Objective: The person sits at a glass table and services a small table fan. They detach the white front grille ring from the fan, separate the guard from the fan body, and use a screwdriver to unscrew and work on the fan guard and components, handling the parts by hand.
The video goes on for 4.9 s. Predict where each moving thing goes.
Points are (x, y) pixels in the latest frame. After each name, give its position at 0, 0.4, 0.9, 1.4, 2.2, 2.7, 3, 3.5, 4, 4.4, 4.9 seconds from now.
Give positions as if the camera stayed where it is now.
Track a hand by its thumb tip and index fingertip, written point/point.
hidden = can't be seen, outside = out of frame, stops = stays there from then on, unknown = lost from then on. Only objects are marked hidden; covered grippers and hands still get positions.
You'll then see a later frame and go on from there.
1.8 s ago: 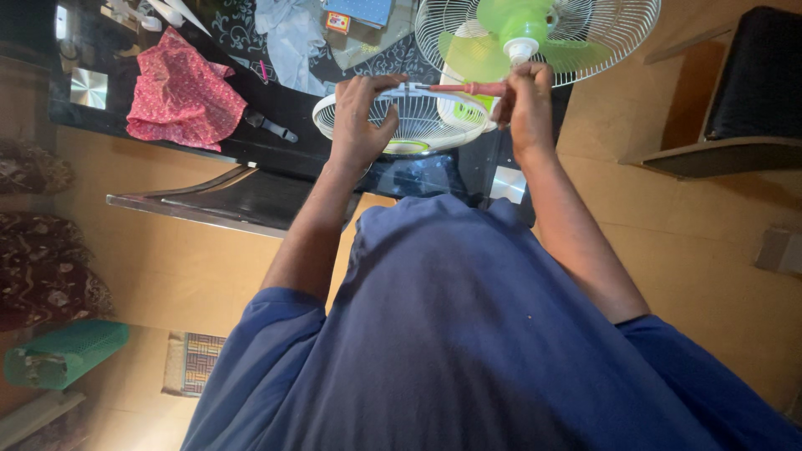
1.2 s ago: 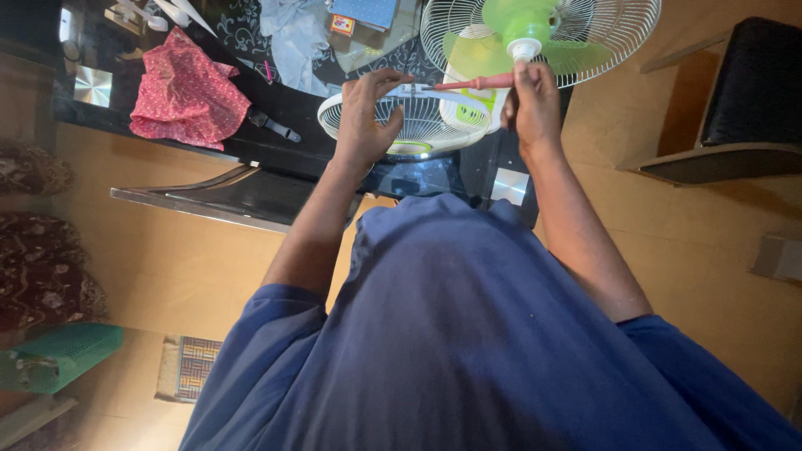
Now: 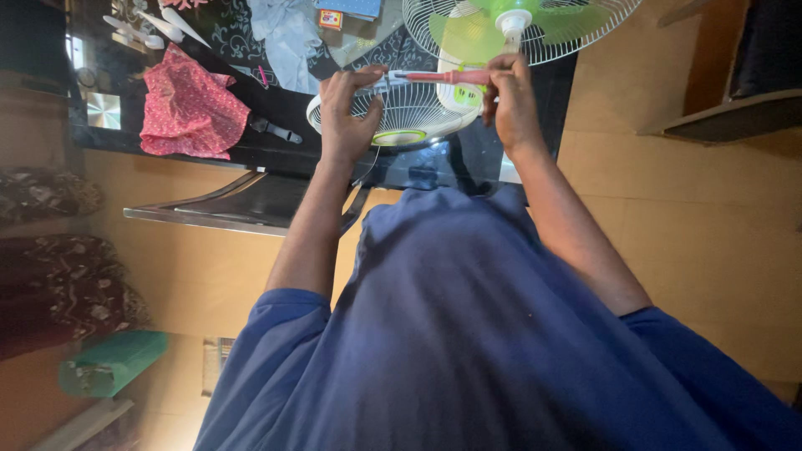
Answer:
white front fan grille: (397, 113) (400, 112) (403, 112) (404, 111) (398, 110) (391, 108) (390, 106) (389, 114) (401, 122) (404, 130) (412, 123)
red-handled screwdriver: (452, 76) (457, 72) (463, 68) (462, 74) (545, 166) hidden hidden hidden (462, 115) (446, 112) (442, 94)
left hand: (378, 103)/(376, 79) (382, 109)/(386, 71) (387, 105)/(390, 72) (387, 103)/(405, 76) (363, 116)/(376, 85) (349, 123)/(352, 87) (351, 118)/(354, 83) (365, 114)/(366, 84) (387, 106)/(380, 71) (400, 99)/(393, 70) (407, 109)/(402, 78)
right hand: (496, 64)/(491, 68) (502, 54)/(496, 53) (509, 44)/(500, 53) (515, 45)/(493, 72) (547, 112)/(564, 109) (497, 146)/(508, 141) (496, 143)/(502, 140) (459, 133)/(474, 132) (419, 99)/(427, 93) (409, 102)/(417, 95) (415, 102)/(416, 91)

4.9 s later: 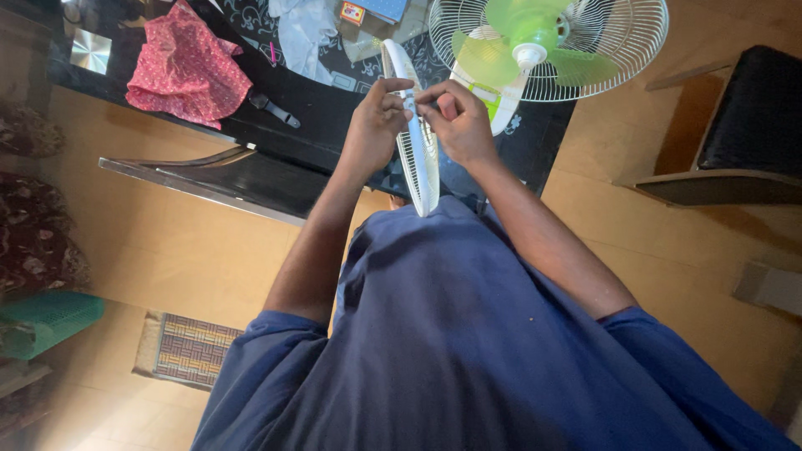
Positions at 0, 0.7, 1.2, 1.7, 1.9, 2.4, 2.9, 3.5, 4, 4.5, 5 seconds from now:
red-handled screwdriver: (447, 109) (466, 108) (465, 114) (470, 116) (471, 118) (470, 127) (460, 128) (459, 126) (461, 123) (461, 121) (470, 113)
left hand: (411, 116)/(412, 86) (434, 116)/(437, 86) (431, 116)/(437, 89) (433, 117)/(440, 93) (434, 116)/(440, 94) (438, 121)/(439, 96) (435, 116)/(439, 92) (435, 105)/(443, 86) (438, 103)/(446, 83) (434, 96)/(441, 79) (437, 104)/(442, 85)
right hand: (420, 112)/(423, 101) (440, 110)/(447, 103) (440, 119)/(446, 110) (440, 119)/(448, 113) (443, 120)/(449, 112) (444, 122)/(449, 116) (442, 119)/(443, 109) (442, 119)/(447, 108) (449, 114)/(449, 103) (445, 114)/(446, 101) (445, 107)/(455, 102)

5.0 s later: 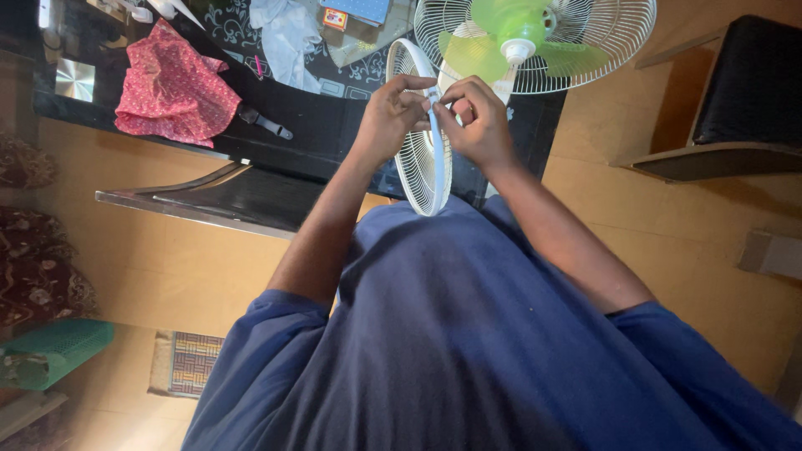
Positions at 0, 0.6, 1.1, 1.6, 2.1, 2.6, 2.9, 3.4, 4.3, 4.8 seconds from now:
red-handled screwdriver: (462, 110) (463, 108) (462, 119) (469, 115) (471, 123) (464, 131) (462, 120) (460, 123) (469, 134) (481, 113)
left hand: (428, 104)/(432, 84) (431, 103)/(437, 82) (431, 100)/(439, 79) (437, 106)/(439, 81) (438, 118)/(440, 90) (437, 116)/(440, 86) (433, 115)/(437, 84) (432, 115)/(437, 87) (437, 131)/(435, 108) (424, 124)/(422, 101)
right hand: (436, 107)/(447, 101) (440, 105)/(452, 105) (440, 112)/(444, 101) (444, 107)/(450, 100) (446, 114)/(449, 103) (445, 122)/(448, 111) (442, 118)/(445, 104) (439, 115)/(447, 105) (442, 128)/(446, 124) (508, 65)/(503, 81)

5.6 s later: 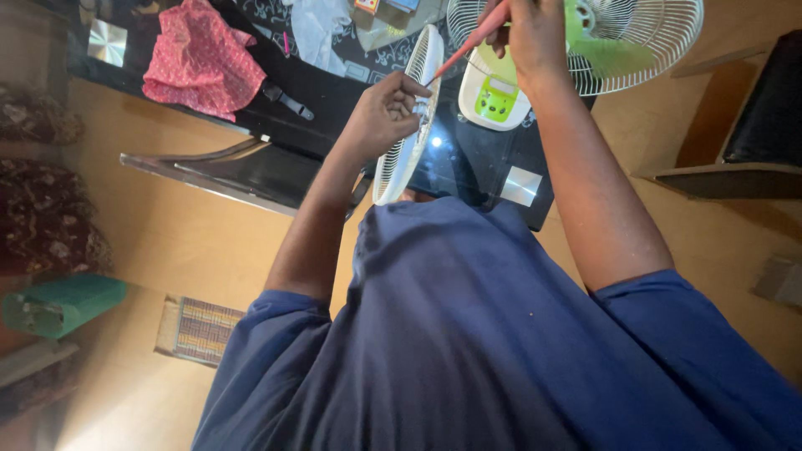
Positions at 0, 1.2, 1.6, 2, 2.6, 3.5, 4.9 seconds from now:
white front fan grille: (411, 119) (398, 128) (399, 126) (403, 124) (412, 117) (437, 126) (427, 118)
red-handled screwdriver: (471, 43) (418, 62) (415, 60) (410, 67) (457, 102) (472, 106) (463, 120)
left hand: (418, 122)/(425, 98) (388, 142)/(393, 121) (391, 139)/(392, 118) (401, 149)/(397, 130) (417, 109)/(409, 81) (438, 103)/(434, 75) (427, 86)/(416, 60)
right hand: outside/(493, 11) outside/(423, 39) outside/(422, 38) (416, 15)/(413, 46) (425, 104)/(428, 90) (446, 99)/(452, 90) (443, 104)/(450, 97)

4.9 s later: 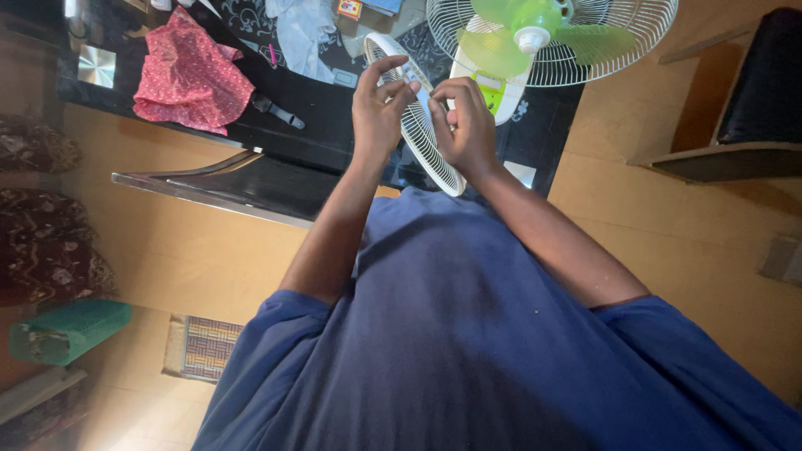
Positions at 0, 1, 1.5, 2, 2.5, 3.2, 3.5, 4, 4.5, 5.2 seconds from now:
red-handled screwdriver: (452, 118) (453, 95) (454, 88) (462, 93) (459, 90) (468, 112) (465, 109) (467, 110) (467, 103) (471, 110)
left hand: (415, 87)/(402, 62) (425, 90)/(419, 59) (425, 93)/(420, 64) (432, 95)/(427, 66) (432, 99)/(428, 70) (437, 104)/(437, 74) stops
right hand: (431, 103)/(437, 95) (429, 85)/(434, 75) (429, 87)/(436, 79) (437, 90)/(440, 82) (437, 95)/(440, 85) (445, 104)/(443, 94) (446, 104)/(440, 92) (454, 106)/(447, 94) (441, 99)/(449, 89) (445, 103)/(444, 93)

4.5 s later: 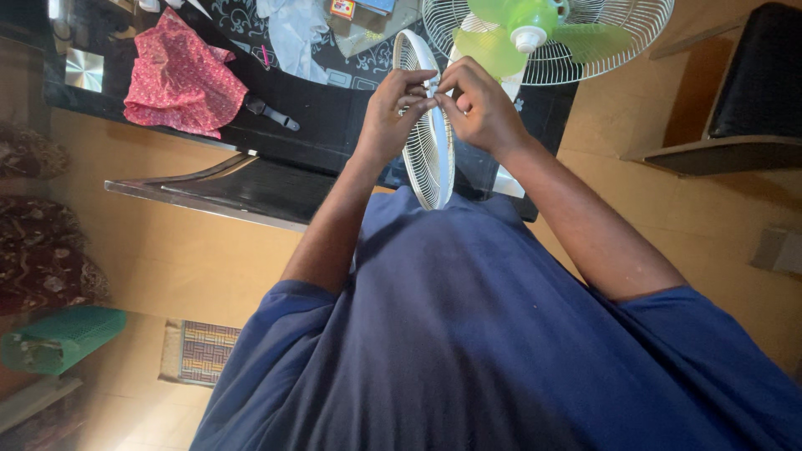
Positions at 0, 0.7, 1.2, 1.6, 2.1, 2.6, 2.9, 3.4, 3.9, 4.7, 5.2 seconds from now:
red-handled screwdriver: (464, 103) (468, 109) (466, 111) (465, 105) (468, 111) (474, 108) (471, 119) (470, 114) (469, 110) (477, 111) (475, 113)
left hand: (434, 103)/(431, 74) (436, 105)/(434, 75) (438, 108)/(436, 78) (437, 109)/(434, 80) (437, 111)/(436, 81) (438, 111)/(436, 81) (440, 111)/(438, 81) (440, 110)/(438, 80) (439, 110)/(439, 81) (439, 110)/(439, 82) (445, 114)/(448, 85)
right hand: (437, 99)/(445, 89) (441, 103)/(440, 93) (448, 108)/(443, 96) (442, 108)/(448, 98) (443, 109)/(442, 97) (446, 104)/(450, 97) (451, 112)/(444, 99) (446, 107)/(450, 97) (448, 105)/(451, 97) (449, 106)/(454, 97) (450, 112)/(456, 103)

